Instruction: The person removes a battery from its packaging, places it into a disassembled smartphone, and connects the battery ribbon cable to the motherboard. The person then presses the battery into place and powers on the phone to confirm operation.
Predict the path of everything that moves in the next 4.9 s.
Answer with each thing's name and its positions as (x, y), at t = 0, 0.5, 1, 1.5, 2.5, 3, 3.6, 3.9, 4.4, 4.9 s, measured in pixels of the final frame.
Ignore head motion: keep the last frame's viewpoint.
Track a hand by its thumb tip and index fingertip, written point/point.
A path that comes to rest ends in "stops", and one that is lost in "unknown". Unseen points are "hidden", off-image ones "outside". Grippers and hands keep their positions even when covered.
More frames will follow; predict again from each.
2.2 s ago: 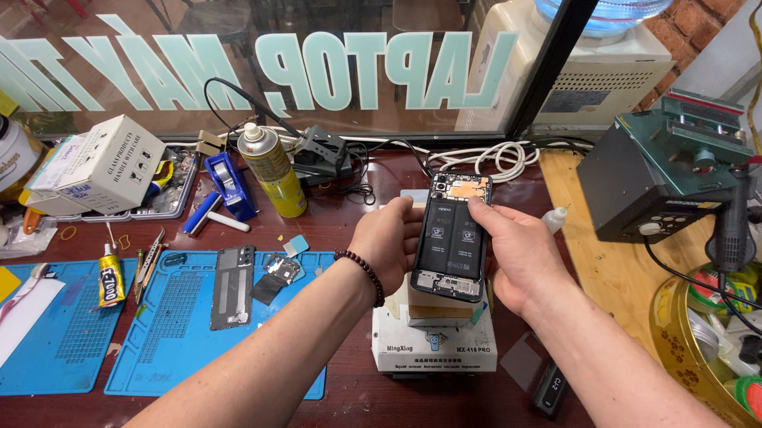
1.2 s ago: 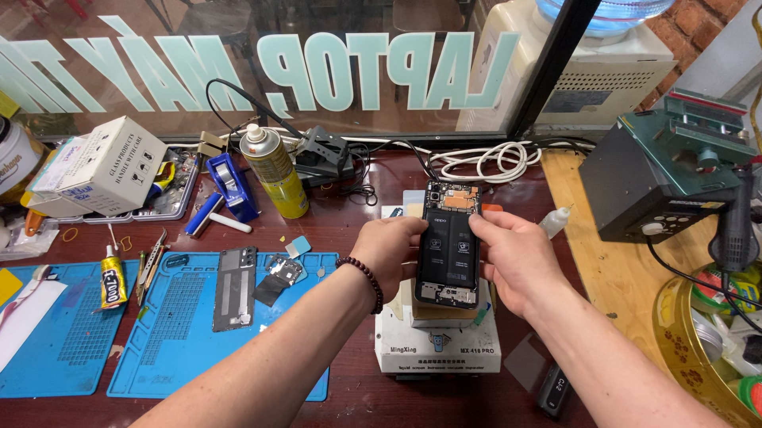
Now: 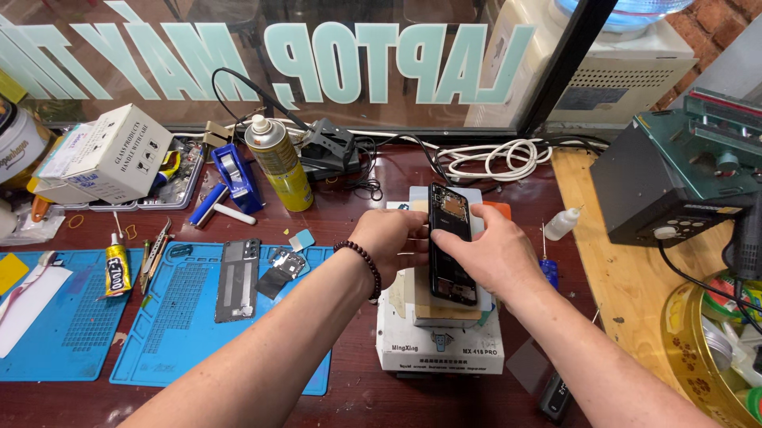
black smartphone with open back: (451, 243) (453, 243) (493, 222) (477, 209) (464, 207) (460, 213) stops
left hand: (418, 220)/(431, 221) (429, 222)/(435, 219) (452, 205)/(445, 214) (464, 176)/(485, 181) (454, 171)/(474, 174) (452, 179)/(472, 183) stops
right hand: (438, 239)/(477, 209) (437, 241)/(478, 206) (497, 231)/(498, 228) (504, 201)/(509, 179) (492, 202)/(491, 177) (486, 210)/(486, 186) stops

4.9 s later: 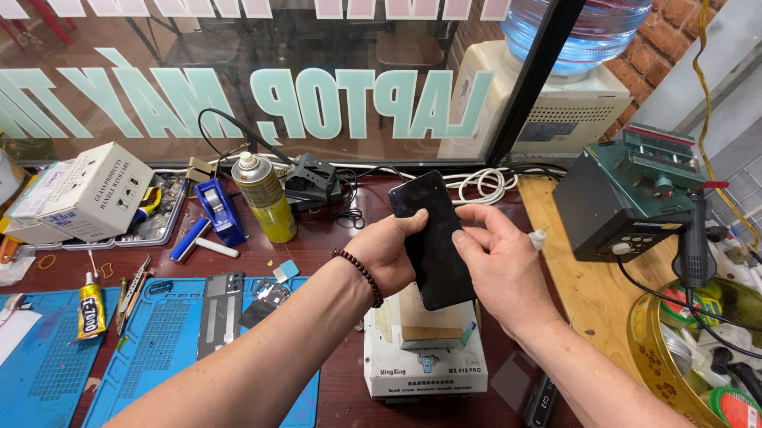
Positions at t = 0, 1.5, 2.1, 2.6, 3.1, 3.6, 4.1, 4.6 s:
black smartphone with open back: (433, 240) (434, 244) (434, 251) (432, 248) (432, 243) (409, 241) (422, 250) (424, 267)
left hand: (423, 210)/(440, 211) (400, 195)/(434, 206) (404, 201)/(434, 213) (401, 199)/(428, 212) (395, 195)/(426, 205) (389, 200)/(415, 214) (391, 207)/(403, 218) (404, 247)/(401, 237)
right hand: (455, 234)/(452, 217) (469, 188)/(462, 201) (452, 201)/(457, 210) (449, 201)/(454, 207) (470, 201)/(464, 190) (474, 228)/(467, 196) (448, 268)/(440, 265) (444, 286)/(448, 281)

